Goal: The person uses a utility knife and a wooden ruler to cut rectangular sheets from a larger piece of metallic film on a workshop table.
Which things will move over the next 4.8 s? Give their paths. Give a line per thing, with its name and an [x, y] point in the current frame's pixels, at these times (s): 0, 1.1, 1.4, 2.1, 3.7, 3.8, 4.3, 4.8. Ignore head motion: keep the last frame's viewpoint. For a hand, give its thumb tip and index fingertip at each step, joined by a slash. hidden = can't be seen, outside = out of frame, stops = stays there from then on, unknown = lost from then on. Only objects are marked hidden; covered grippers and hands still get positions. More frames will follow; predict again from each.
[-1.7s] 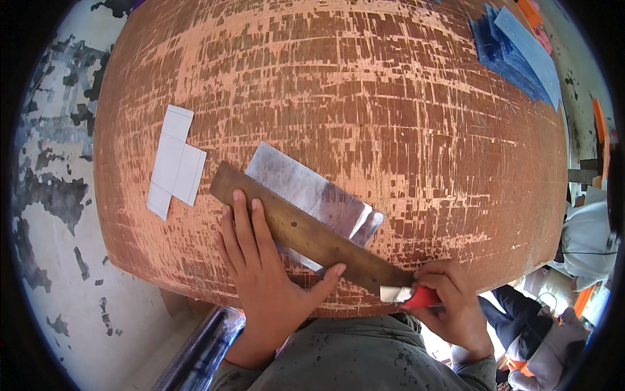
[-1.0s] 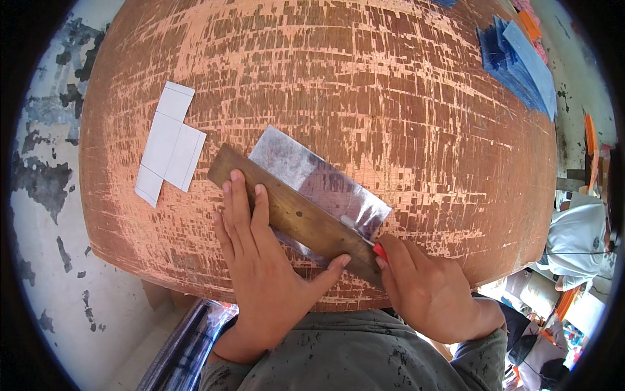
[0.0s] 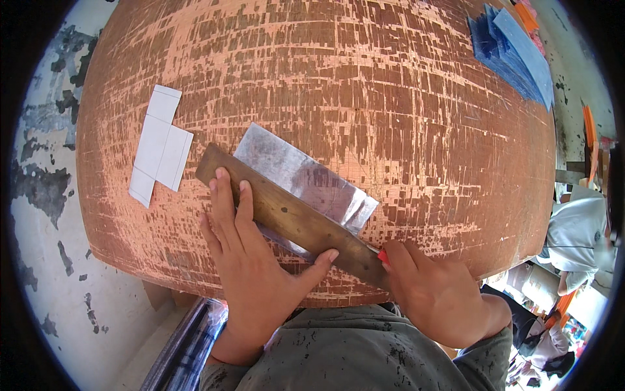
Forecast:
red utility knife: [383, 257] [279, 171] [274, 173] [305, 191] [307, 191] [313, 193] [329, 195] [397, 261]
long wooden ruler: [317, 235] [296, 227] [289, 223] [295, 222] [296, 221] [302, 224] [324, 233] [324, 228]
left hand: [322, 251]/[243, 183] [332, 253]/[253, 184] stops
right hand: [391, 273]/[397, 261] [283, 193]/[305, 183] [278, 193]/[300, 184] [311, 215]/[328, 197] [316, 216]/[334, 205] [324, 219]/[341, 208] [335, 219]/[348, 201] [377, 277]/[400, 246]

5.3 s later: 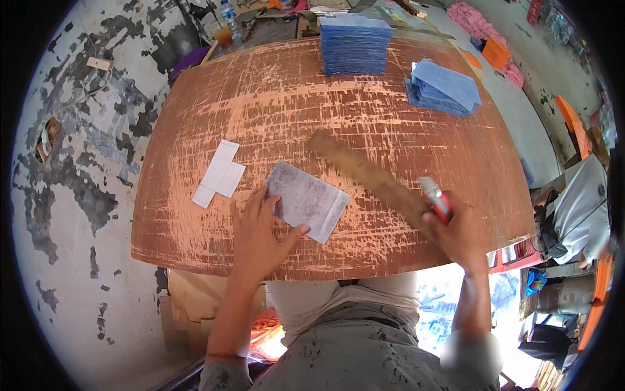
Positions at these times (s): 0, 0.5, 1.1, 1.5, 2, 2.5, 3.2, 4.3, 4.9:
red utility knife: [438, 202] [476, 188] [465, 209] [430, 223] [418, 220] [391, 232] stops
long wooden ruler: [383, 186] [440, 165] stops
shiny rectangular film sheet: [306, 200] [313, 204] [325, 207] [319, 211] [322, 221] [323, 222] [319, 226] stops
left hand: [304, 233]/[273, 196] [301, 228]/[296, 176] [315, 242]/[313, 213] [291, 242]/[294, 218] [301, 258]/[297, 221] [309, 269]/[315, 258] [309, 260]/[304, 245] [301, 256]/[297, 246] [300, 257]/[295, 246]
right hand: [423, 219]/[434, 208] [466, 193]/[473, 185] [456, 212]/[461, 205] [431, 231]/[425, 209] [417, 229]/[408, 212] [395, 239]/[379, 202] stops

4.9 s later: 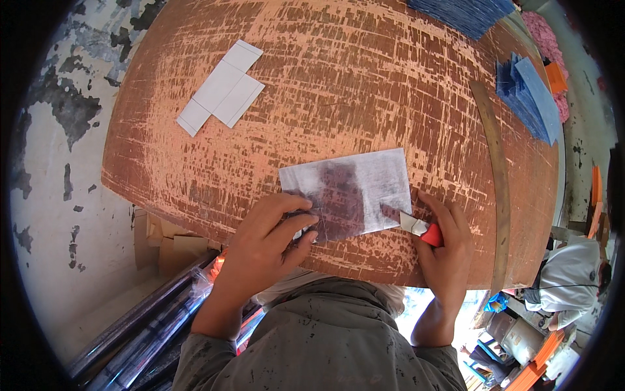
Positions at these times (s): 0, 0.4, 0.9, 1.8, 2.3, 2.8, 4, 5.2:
red utility knife: [427, 232] [427, 232] [427, 232] [427, 229] [428, 230] [425, 230] [468, 261] [459, 218]
shiny rectangular film sheet: [346, 197] [346, 198] [345, 198] [347, 198] [347, 197] [346, 196] [361, 194] [362, 204]
left hand: [312, 235]/[310, 220] [309, 232]/[311, 221] [310, 236]/[308, 227] [311, 229]/[309, 219] [333, 253]/[341, 228] [314, 254]/[321, 247] [339, 237]/[350, 168] [300, 203]/[286, 165]
right hand: [422, 241]/[427, 197] [422, 242]/[427, 198] [421, 240]/[427, 196] [421, 237]/[427, 194] [423, 239]/[428, 198] [419, 237]/[425, 196] [454, 253]/[459, 240] [438, 215]/[431, 203]

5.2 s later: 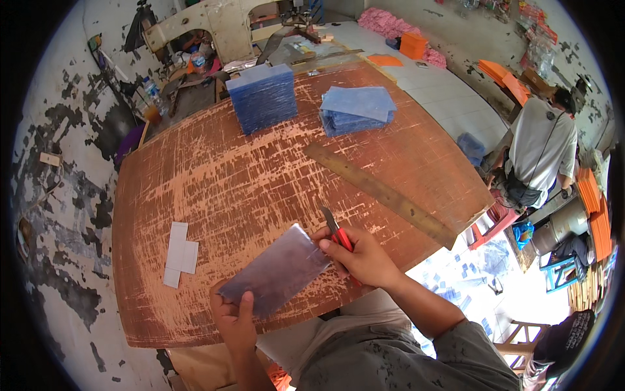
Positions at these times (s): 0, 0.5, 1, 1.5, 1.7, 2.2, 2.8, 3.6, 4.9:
red utility knife: [340, 236] [345, 269] [339, 262] [329, 266] [333, 266] [331, 276] [317, 270] [382, 238] [344, 261]
shiny rectangular film sheet: [275, 273] [257, 268] [286, 264] [281, 291] [284, 289] [268, 278] [266, 271] [253, 253] [256, 264]
left hand: [246, 293]/[229, 278] [219, 293]/[221, 275] [253, 298]/[247, 281] [267, 312]/[263, 295] [270, 311]/[264, 294] [259, 303]/[252, 286] [264, 301]/[254, 281] [259, 290]/[239, 272] [281, 285]/[253, 258]
right hand: [319, 246]/[316, 242] [326, 263]/[317, 268] [320, 251]/[324, 261] [303, 268]/[300, 269] [308, 276]/[304, 271] [307, 292]/[300, 275] [301, 291]/[296, 258] [372, 239]/[378, 234] [343, 269]/[337, 256]

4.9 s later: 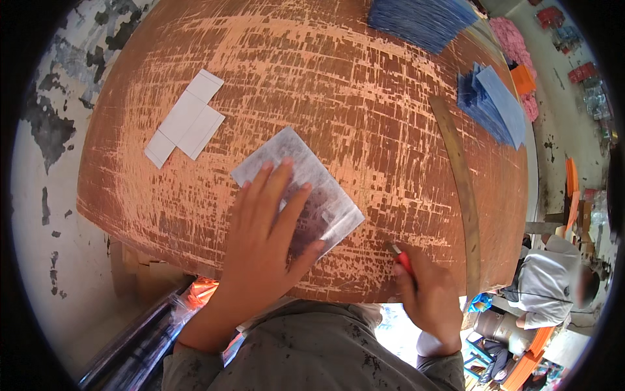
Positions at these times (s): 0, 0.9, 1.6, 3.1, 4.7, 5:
red utility knife: [402, 260] [354, 253] [351, 256] [372, 271] [350, 255] [349, 256]
shiny rectangular film sheet: [298, 196] [287, 207] [287, 209] hidden [320, 203] [320, 203]
left hand: [312, 241]/[301, 188] [321, 255]/[292, 190] [322, 257]/[288, 190] unknown
right hand: [395, 269]/[398, 249] [354, 264]/[362, 252] [354, 265]/[364, 259] [372, 278]/[385, 279] [355, 264]/[364, 258] [355, 264]/[363, 257]

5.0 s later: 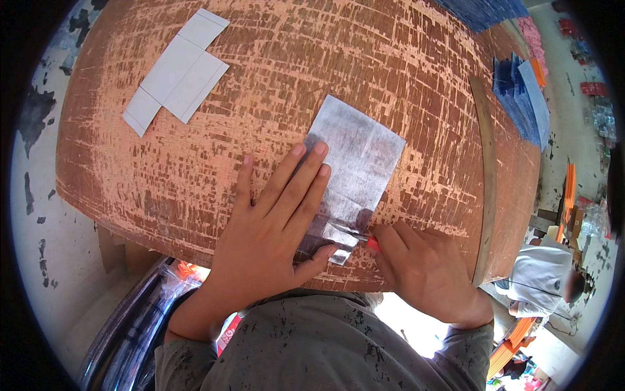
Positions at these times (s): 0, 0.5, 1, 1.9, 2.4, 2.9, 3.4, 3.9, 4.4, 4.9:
red utility knife: [372, 243] [369, 245] [370, 244] [386, 252] [405, 251] [384, 243] [367, 234] [369, 237] [363, 239] [384, 244]
right hand: [377, 252]/[388, 246] [383, 254]/[384, 243] [387, 255]/[389, 246] [400, 266]/[401, 250] [410, 263]/[416, 253] [392, 255]/[400, 243] [374, 246]/[386, 239] [375, 246]/[384, 236] [380, 249]/[385, 242] [398, 255]/[403, 247]

